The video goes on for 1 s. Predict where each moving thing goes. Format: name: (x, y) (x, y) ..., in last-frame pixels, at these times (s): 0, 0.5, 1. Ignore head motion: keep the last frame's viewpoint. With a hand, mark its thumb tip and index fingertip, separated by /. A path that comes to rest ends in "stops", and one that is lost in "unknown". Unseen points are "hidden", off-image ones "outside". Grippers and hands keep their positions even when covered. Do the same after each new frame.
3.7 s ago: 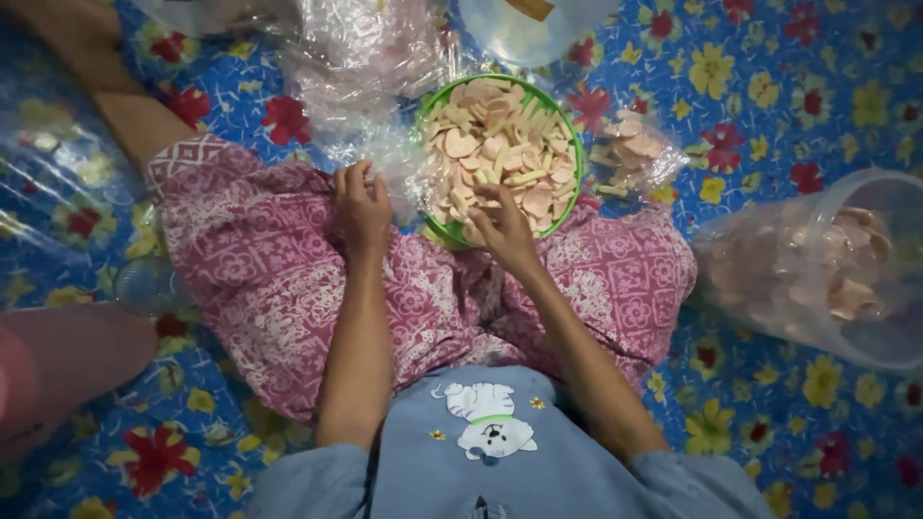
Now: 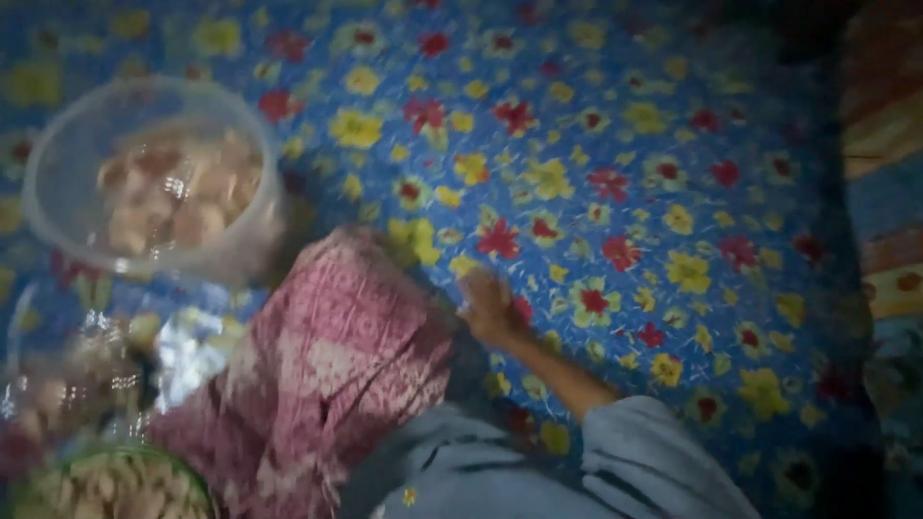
right hand: (459, 313)/(460, 283) (550, 255)/(579, 242) (505, 263)/(539, 251)

